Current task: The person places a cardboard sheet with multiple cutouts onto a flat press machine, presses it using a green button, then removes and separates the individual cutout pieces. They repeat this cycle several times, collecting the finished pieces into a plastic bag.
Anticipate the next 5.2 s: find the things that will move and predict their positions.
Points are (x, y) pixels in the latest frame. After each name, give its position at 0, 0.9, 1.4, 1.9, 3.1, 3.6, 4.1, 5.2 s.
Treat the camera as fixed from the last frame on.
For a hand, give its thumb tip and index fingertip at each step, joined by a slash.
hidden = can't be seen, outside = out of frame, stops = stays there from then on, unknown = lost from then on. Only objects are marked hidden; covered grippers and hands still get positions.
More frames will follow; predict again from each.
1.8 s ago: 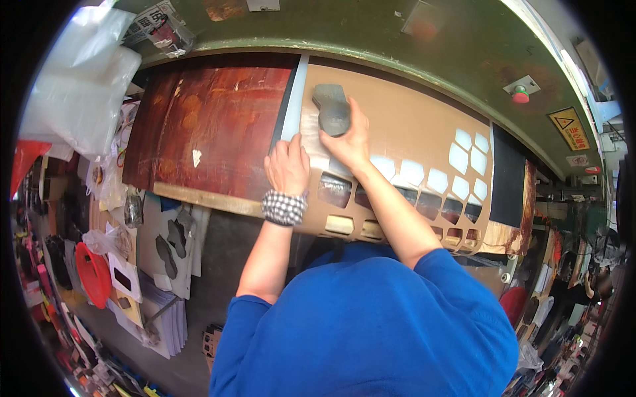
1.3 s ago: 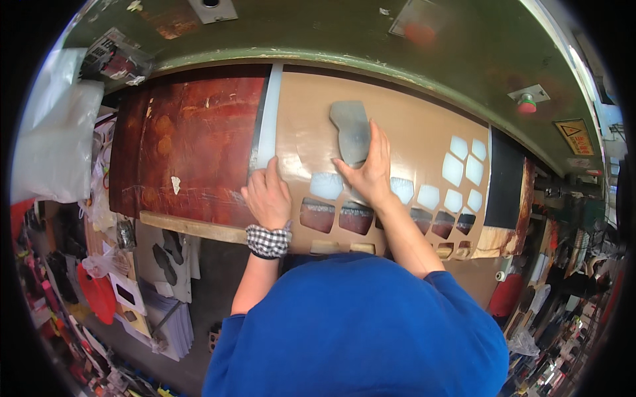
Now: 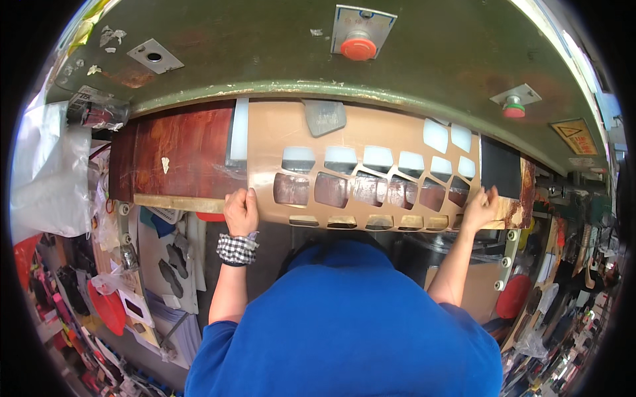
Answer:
tan sheet with cutouts: (363, 159) (351, 191) (360, 150) (364, 155) (354, 179) (352, 145) (365, 158) (359, 203)
grey metal cutting die: (324, 115) (360, 151) (410, 187) (455, 225) stops
red-brown sliding press board: (184, 159) (176, 176) (179, 153) (180, 146) (170, 167) (164, 150) (177, 149) (174, 193)
left hand: (252, 188)/(248, 203) (256, 226)/(252, 227) (254, 148)/(246, 159) (243, 166)/(242, 177) (248, 202)/(242, 199) (241, 137)/(236, 139) (238, 183)/(242, 188) (340, 240)/(347, 230)
right hand: (484, 187)/(493, 185) (357, 173)/(393, 133) (492, 97)/(530, 120) (475, 181)/(474, 184) (461, 126)/(498, 124) (474, 107)/(518, 121) (473, 198)/(477, 196) (379, 257)/(397, 231)

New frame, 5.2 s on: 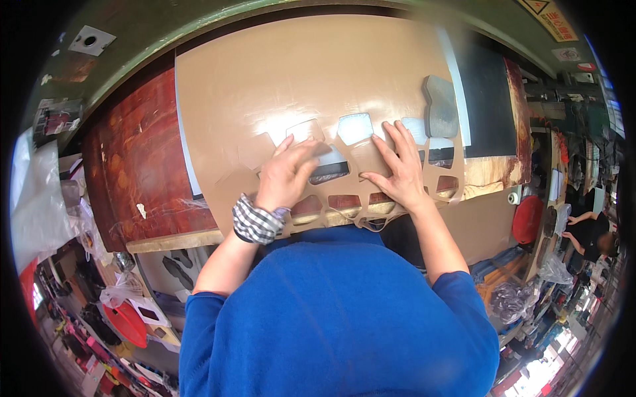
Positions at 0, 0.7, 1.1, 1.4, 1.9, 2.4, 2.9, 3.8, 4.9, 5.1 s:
tan sheet with cutouts: (323, 114) (313, 117) (308, 121) (306, 116) (274, 142) (274, 142) (289, 141) (295, 111) stops
grey metal cutting die: (441, 107) (441, 107) (441, 107) (441, 107) (441, 107) (441, 107) (441, 107) (441, 107) (340, 150) (278, 144)
stack of tan cutout pieces: (306, 144) (280, 142) (202, 153) (236, 163) (209, 150) (139, 185) (154, 180) stops
left hand: (312, 161)/(318, 148) (314, 165)/(306, 127) (207, 161)/(197, 144) (245, 182)/(231, 157) (209, 158)/(201, 147) (146, 180)/(129, 177) (297, 196)/(289, 199) (157, 187)/(134, 182) (327, 154)/(297, 106) (216, 162)/(183, 160)
right hand: (366, 175)/(377, 138) (404, 119)/(399, 116) (335, 108)/(345, 93) (282, 179)/(267, 155) (297, 86)/(300, 78) (293, 183)/(303, 163) (322, 171)/(319, 187) (372, 134)/(369, 127) (378, 145)/(328, 138) (295, 147)/(261, 135)

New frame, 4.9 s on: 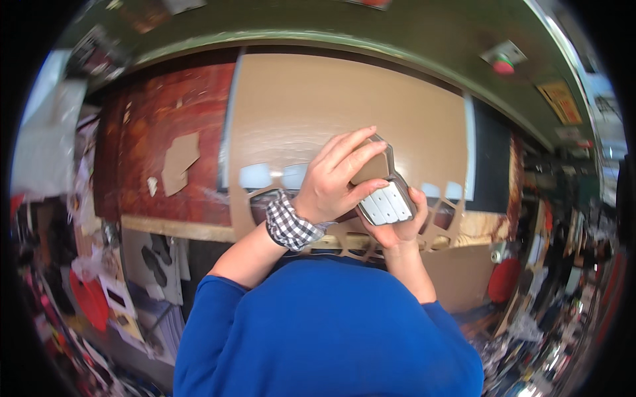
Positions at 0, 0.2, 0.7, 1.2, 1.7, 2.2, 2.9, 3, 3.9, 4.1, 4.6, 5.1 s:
tan sheet with cutouts: (348, 134) (348, 134) (351, 140) (344, 124) (362, 110) (356, 129) (329, 147) (334, 147) (331, 177) (331, 177) (331, 177) (329, 165)
grey metal cutting die: (383, 184) (337, 165) (268, 113) (279, 78) (279, 78) (279, 78) (304, 117) (294, 123) (300, 146) (302, 154) (287, 170) (295, 114)
red-brown sliding press board: (164, 144) (164, 144) (164, 144) (167, 124) (158, 117) (152, 136) (163, 150) (161, 165) (161, 165) (161, 165) (161, 165) (160, 156)
left hand: (381, 184)/(378, 140) (278, 164)/(251, 149) (249, 159)/(234, 137) (236, 140)/(232, 138) (254, 108)/(252, 116) (253, 150)/(249, 161) (240, 202)/(236, 209) (238, 201)/(235, 209) (217, 195)/(216, 191) (280, 155)/(274, 155) (176, 211)/(177, 202) (242, 184)/(227, 188)
right hand: (416, 186)/(379, 172) (361, 171)/(323, 153) (253, 136)/(265, 94) (504, 67)/(533, 87) (470, 115)/(492, 118) (442, 106)/(448, 102) (293, 145)/(323, 95) (289, 149)/(307, 103) (312, 168)/(325, 145) (319, 174)/(328, 150) (287, 193)/(304, 162) (505, 113)/(530, 137)

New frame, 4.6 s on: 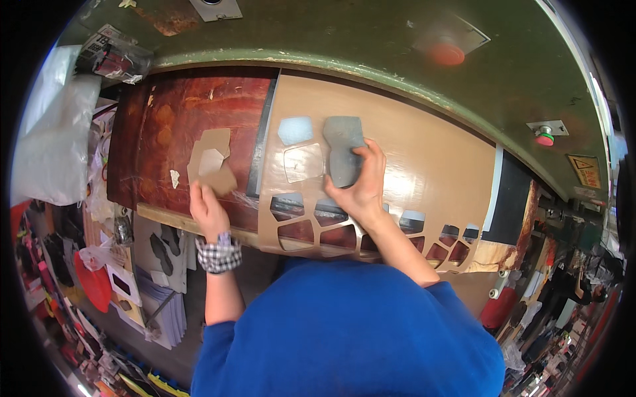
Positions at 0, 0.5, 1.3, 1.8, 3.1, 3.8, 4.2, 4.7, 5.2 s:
tan sheet with cutouts: (378, 169) (379, 153) (382, 143) (379, 171) (378, 141) (378, 148) (365, 173) (369, 179) (379, 145)
grey metal cutting die: (344, 150) (362, 93) (362, 93) (339, 142) hidden (376, 104) (373, 151) (405, 168) (414, 116)
red-brown sliding press board: (189, 139) (192, 123) (205, 104) (188, 142) (197, 101) (208, 100) (191, 140) (189, 142) (194, 104)
small tan cutout pieces: hidden hidden hidden (286, 153) (276, 124) (275, 141) (265, 210) (266, 216) (273, 136)
left hand: (204, 184)/(206, 174) (281, 163)/(265, 166) (280, 133)/(263, 138) (280, 149)/(271, 145) (269, 117)/(260, 119) (268, 135)/(256, 135) (260, 207)/(251, 204) (260, 211)/(254, 210) (266, 126)/(254, 127)
right hand: (332, 176)/(357, 146) (541, 126)/(559, 151) (488, 187)/(479, 191) (325, 167)/(362, 122) (518, 116)/(545, 146) (482, 187)/(492, 188) (367, 173)/(406, 140) (390, 191)/(429, 163) (526, 115)/(552, 141)

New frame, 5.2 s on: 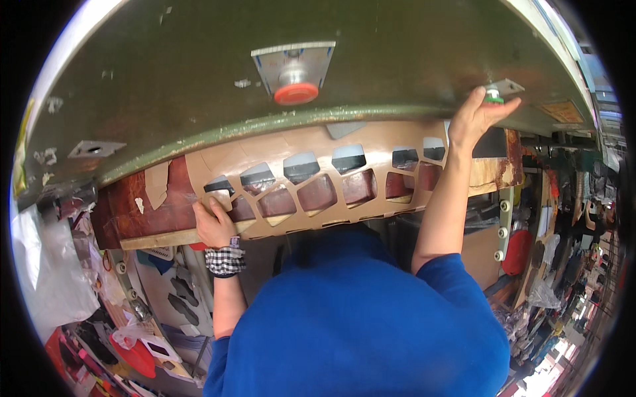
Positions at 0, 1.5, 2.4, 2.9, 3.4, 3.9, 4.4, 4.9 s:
tan sheet with cutouts: (318, 174) (326, 205) (347, 162) (334, 179) (327, 186) (325, 189) (314, 162) (325, 150)
grey metal cutting die: (344, 129) (386, 185) (382, 156) (379, 139) (419, 161) (418, 159) (419, 127) (419, 101)
red-brown sliding press board: (144, 203) (153, 232) (154, 220) (155, 229) (154, 216) (154, 216) (144, 188) (158, 195)
small tan cutout pieces: (221, 201) (241, 271) (196, 191) (214, 221) (237, 258) (238, 252) (218, 177) (229, 176)
left hand: (211, 197)/(202, 199) (233, 271)/(227, 268) (189, 187)/(180, 186) (205, 223)/(194, 217) (231, 256)/(221, 252) (233, 250)/(222, 246) (213, 175)/(205, 178) (216, 176)/(210, 173)
right hand: (475, 82)/(516, 98) (379, 203)/(417, 173) (438, 147)/(455, 147) (428, 178)/(445, 172) (420, 183)/(439, 159) (431, 166)/(452, 150) (455, 75)/(509, 93) (445, 140)/(443, 147)

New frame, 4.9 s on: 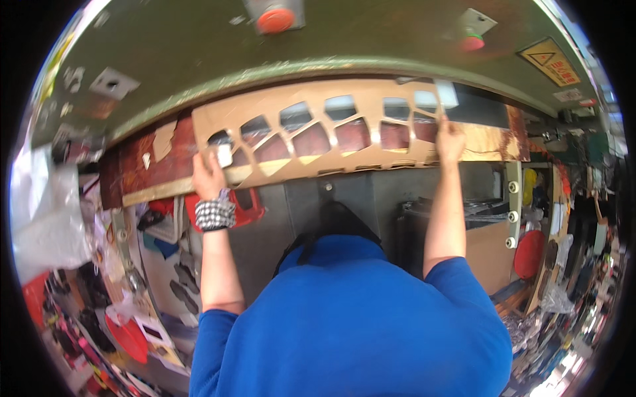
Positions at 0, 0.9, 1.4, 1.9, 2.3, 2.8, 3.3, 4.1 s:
tan sheet with cutouts: (318, 129) (339, 194) (339, 194) (353, 201) (357, 196) (366, 199) (348, 200) (330, 198)
grey metal cutting die: (412, 80) (445, 171) (489, 217) stops
red-brown sliding press board: (151, 164) (157, 213) stops
small tan cutout pieces: (223, 155) (314, 200) (362, 229) (392, 219) (434, 206) (411, 196) (394, 161) (363, 181)
left hand: (210, 153)/(205, 152) (304, 202)/(301, 190) (358, 246)/(365, 219) (397, 225)/(398, 201) (429, 213)/(433, 189) (418, 212)/(418, 172) (410, 183)/(396, 153) (371, 196)/(375, 175)
right hand: (443, 117)/(442, 125) (452, 185)/(464, 170) (473, 222)/(487, 217) (435, 225)/(436, 208) (443, 220)/(447, 204) (452, 214)/(458, 198) (450, 196)/(444, 187) (405, 167)/(411, 149)

